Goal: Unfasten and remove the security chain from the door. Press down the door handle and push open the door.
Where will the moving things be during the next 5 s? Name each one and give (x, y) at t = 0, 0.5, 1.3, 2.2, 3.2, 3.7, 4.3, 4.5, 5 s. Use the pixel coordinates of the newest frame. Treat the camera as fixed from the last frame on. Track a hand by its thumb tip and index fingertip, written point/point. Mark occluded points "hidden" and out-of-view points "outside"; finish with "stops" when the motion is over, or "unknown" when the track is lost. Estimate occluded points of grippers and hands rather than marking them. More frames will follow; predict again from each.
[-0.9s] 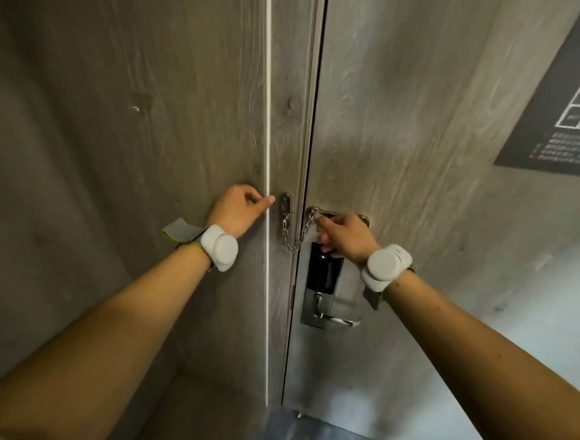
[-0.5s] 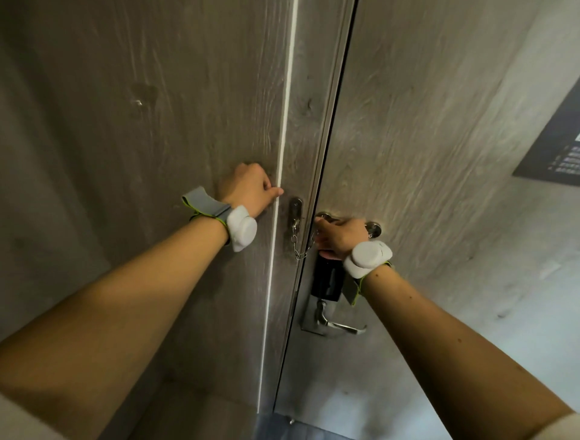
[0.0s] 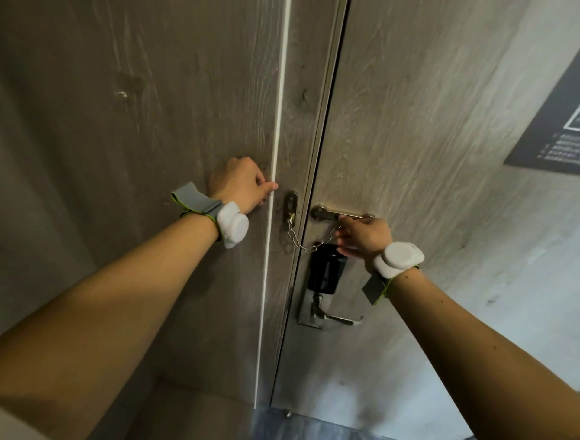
metal security chain: (307, 249) (323, 240) (307, 256) (284, 252) (286, 246) stops
silver lever door handle: (335, 318) (335, 318) (335, 318) (335, 318) (333, 314) (327, 324) (337, 365) (344, 412) (344, 412)
gray wood-grain door: (435, 218) (435, 218) (435, 218) (435, 218) (435, 218) (392, 249) (429, 276) (453, 298) (571, 418)
left hand: (278, 182)/(266, 200) (278, 183)/(265, 200) (276, 183)/(266, 199) (277, 182)/(264, 193) (287, 291)/(285, 297) (275, 294)/(276, 299) (287, 280)/(294, 275) (288, 295)/(296, 291) (295, 397)/(302, 376)
right hand: (341, 215)/(338, 226) (365, 221)/(363, 233) (348, 257)/(340, 268) (282, 280)/(274, 293) (311, 303)/(324, 326) (308, 310)/(323, 338) (333, 348)/(336, 369) (352, 355)/(343, 372) outside

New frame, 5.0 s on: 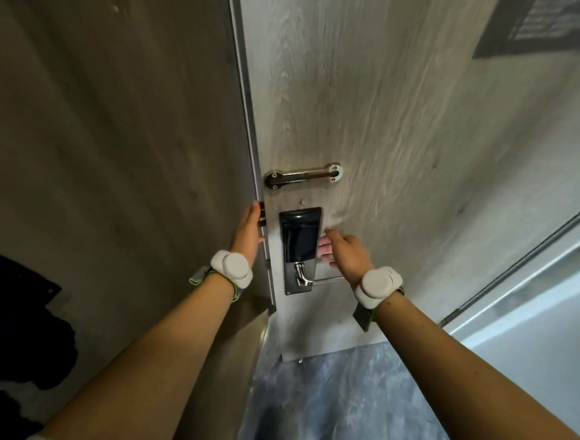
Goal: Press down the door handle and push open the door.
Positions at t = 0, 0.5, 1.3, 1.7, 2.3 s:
gray wood-grain door: (394, 168) (477, 252) outside outside hidden
left hand: (253, 204)/(265, 206) (263, 286)/(281, 290) outside outside outside
right hand: (328, 233)/(318, 247) (373, 320)/(365, 324) outside outside unknown

